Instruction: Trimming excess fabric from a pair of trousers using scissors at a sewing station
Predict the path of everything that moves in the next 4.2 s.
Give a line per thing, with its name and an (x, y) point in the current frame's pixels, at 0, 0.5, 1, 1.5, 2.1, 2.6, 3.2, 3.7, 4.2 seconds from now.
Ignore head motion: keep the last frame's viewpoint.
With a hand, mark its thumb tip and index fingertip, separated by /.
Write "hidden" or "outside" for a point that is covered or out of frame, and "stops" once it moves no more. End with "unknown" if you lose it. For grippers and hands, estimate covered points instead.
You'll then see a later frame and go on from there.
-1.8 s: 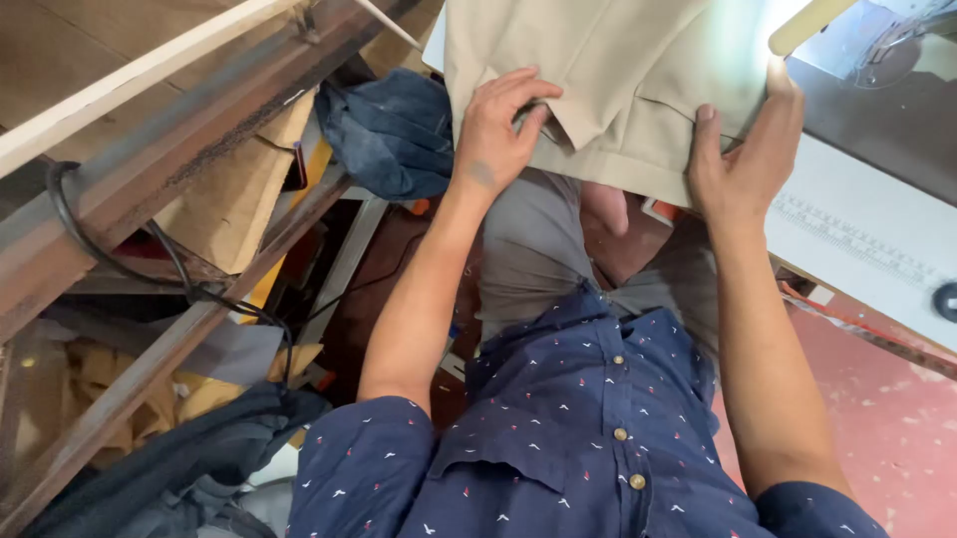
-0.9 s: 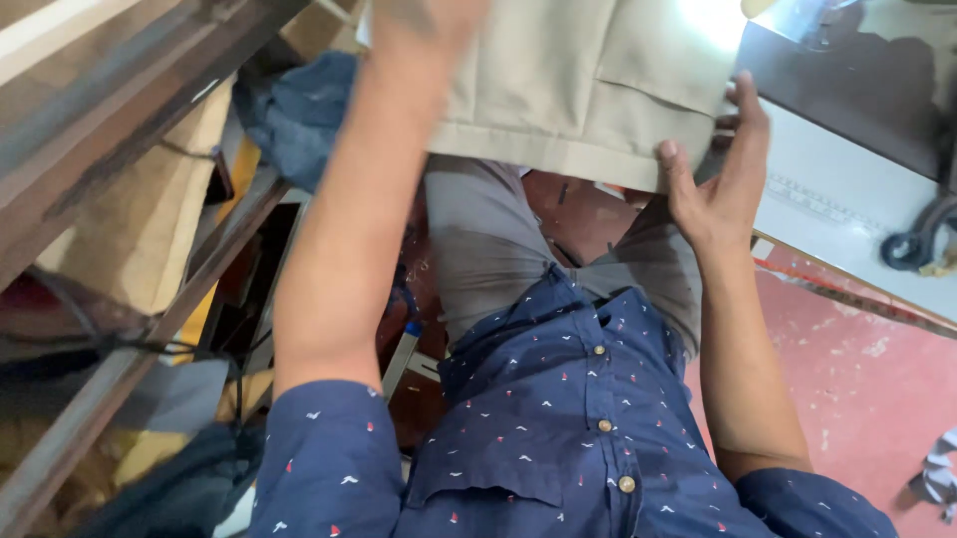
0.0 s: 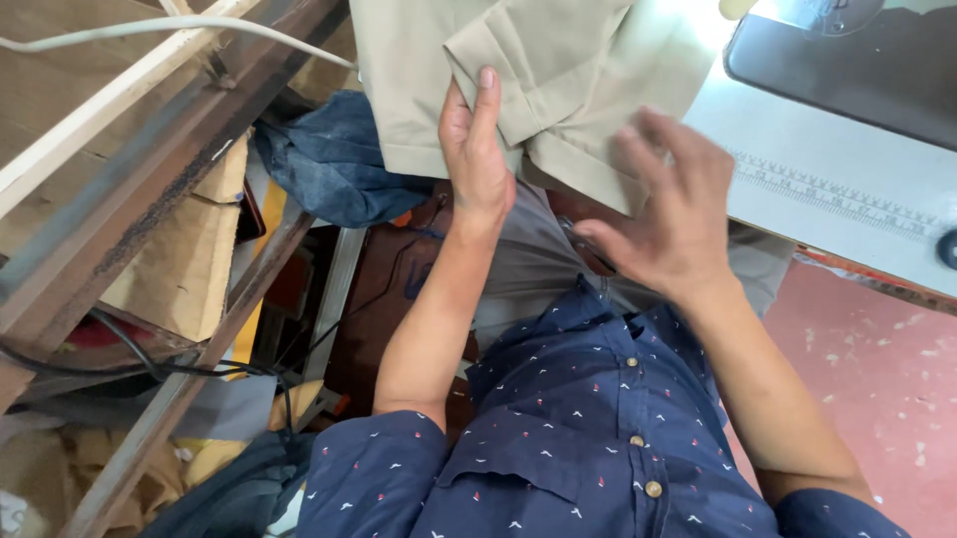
beige trousers: (531, 82) (539, 69) (588, 72) (539, 72) (528, 80) (521, 78) (529, 105) (565, 92) (640, 56)
left hand: (487, 73)/(486, 39) (517, 102)/(540, 86) outside (535, 97)/(492, 67) (489, 112)/(489, 113) (510, 148)/(493, 115) (480, 143)/(483, 128) (574, 82)/(581, 77) (696, 3)/(691, 18)
right hand: (576, 227)/(623, 137) (619, 192)/(603, 164) (699, 163)/(666, 117) (604, 214)/(619, 171) (520, 149)/(512, 114) (527, 146)/(532, 138) (533, 127)/(528, 125) (620, 85)/(614, 85) (741, 30)/(747, 46)

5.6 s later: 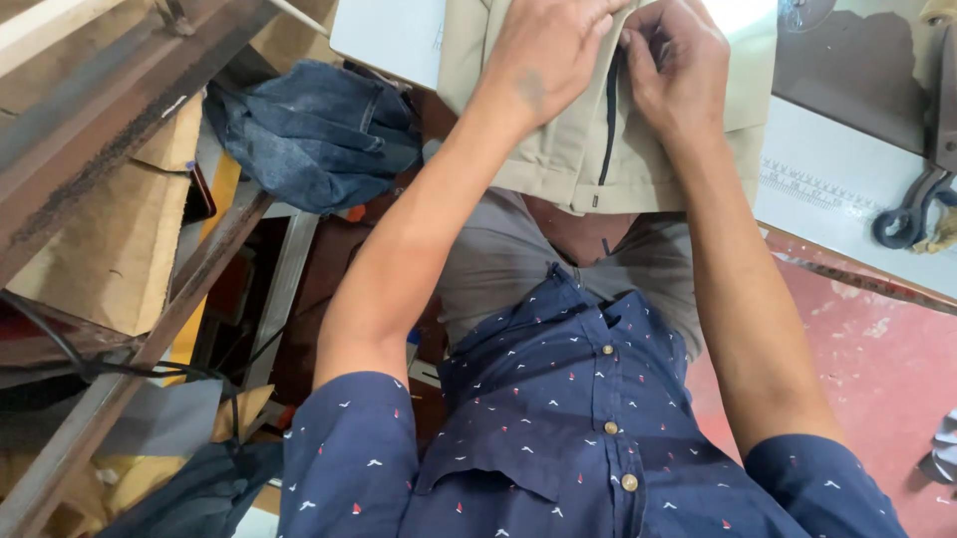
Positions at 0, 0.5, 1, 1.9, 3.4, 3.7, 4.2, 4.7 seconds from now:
right hand: (633, 37)/(635, 44) (601, 180)/(603, 187) (609, 152)/(612, 157) (628, 40)/(626, 55) (575, 145)/(577, 146) (584, 164)/(579, 168) (617, 163)/(620, 160) (633, 78)/(643, 54)

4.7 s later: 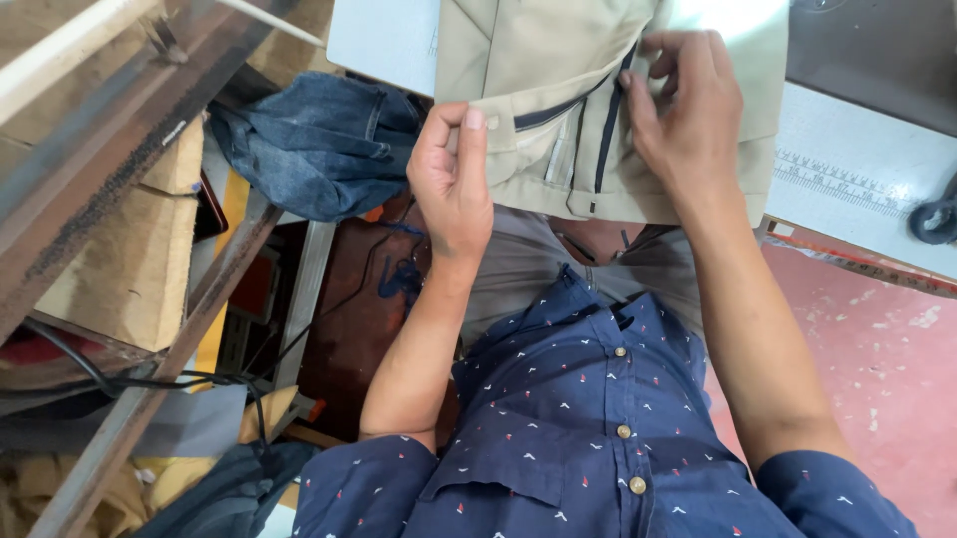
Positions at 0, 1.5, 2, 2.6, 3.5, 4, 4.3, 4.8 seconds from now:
beige trousers: (610, 97) (646, 65) (635, 81) (637, 84) (637, 79) (626, 84) (625, 90) (623, 102)
right hand: (638, 75)/(648, 51) (645, 101)/(658, 113) (644, 100)/(640, 108) (643, 93)/(639, 93) (636, 100)/(636, 101) (641, 51)/(644, 53) (648, 40)/(655, 45) (642, 68)/(646, 74)

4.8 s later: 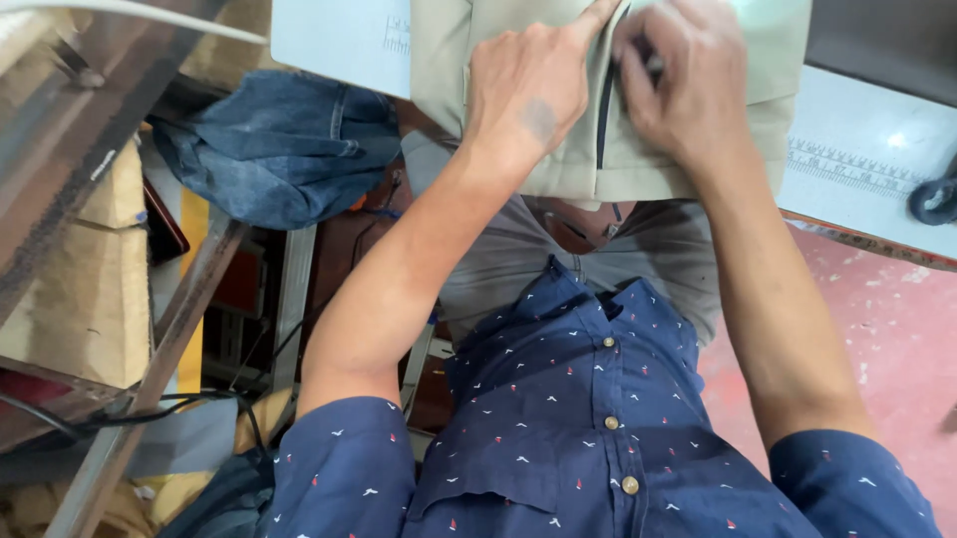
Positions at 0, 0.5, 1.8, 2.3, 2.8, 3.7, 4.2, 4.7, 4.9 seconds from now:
beige trousers: (606, 90) (620, 84) (615, 86) (620, 88) (618, 84) (623, 90) (615, 89) (621, 72) (615, 79)
left hand: (549, 67)/outside (614, 19)/(578, 29) (570, 122)/(577, 119) (595, 122)/(583, 142) (595, 163)/(578, 136) (426, 140)/(422, 112) (453, 199)/(427, 92) (623, 54)/(605, 28) (589, 45)/(593, 38)
right hand: (624, 53)/(628, 59) (624, 110)/(624, 108) (600, 174)/(616, 127) (600, 154)/(614, 148) (613, 150)/(635, 158) (794, 150)/(820, 117) (742, 203)/(795, 132) (650, 97)/(647, 60) (642, 102)/(641, 70)

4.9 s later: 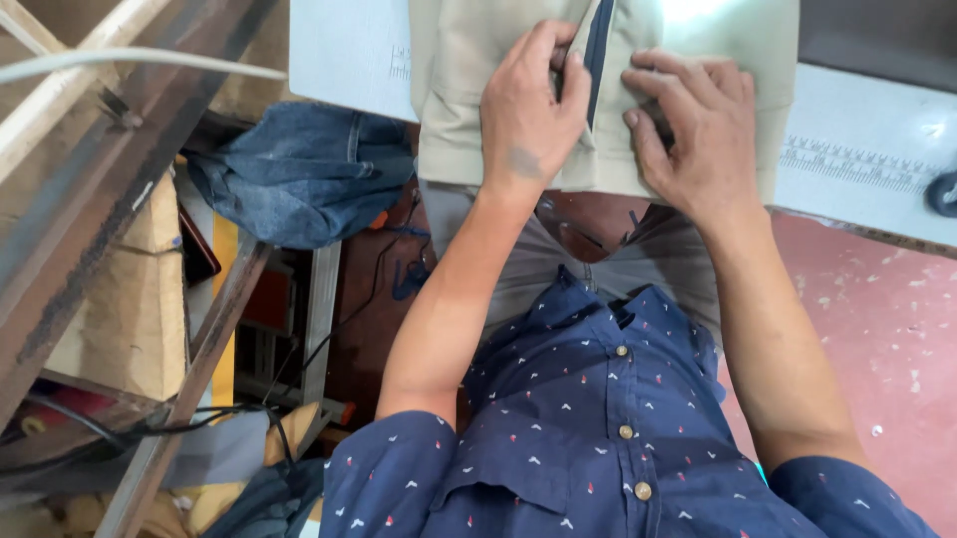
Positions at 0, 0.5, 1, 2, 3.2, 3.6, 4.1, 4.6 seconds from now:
beige trousers: (603, 90) (604, 89) (588, 71) (590, 64) (595, 33) (590, 43) (599, 58) (613, 49)
left hand: (574, 60)/(578, 53) (567, 56)/(578, 41) (558, 59)/(553, 30) (552, 37)/(551, 26) (558, 28)/(552, 21) (566, 32)/(555, 23) (567, 37)/(552, 26) (589, 51)/(578, 22)
right hand: (632, 110)/(628, 80) (633, 109)/(626, 81) (624, 97)/(621, 75) (611, 111)/(607, 81) (623, 108)/(620, 74) (702, 171)/(690, 138) outside outside

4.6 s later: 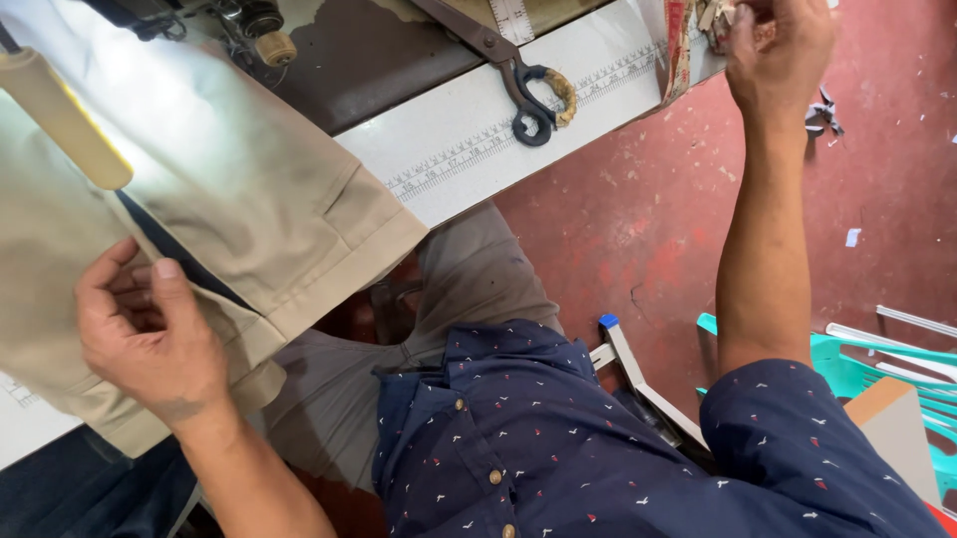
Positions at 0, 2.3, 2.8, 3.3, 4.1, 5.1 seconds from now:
beige trousers: (187, 239) (189, 243) (177, 238) (194, 276) (199, 293) (230, 299)
left hand: (161, 262)/(132, 249) (166, 256)/(145, 246) (168, 260)/(148, 250) (154, 283)/(146, 264) (192, 320)/(171, 289) (283, 341)/(257, 341)

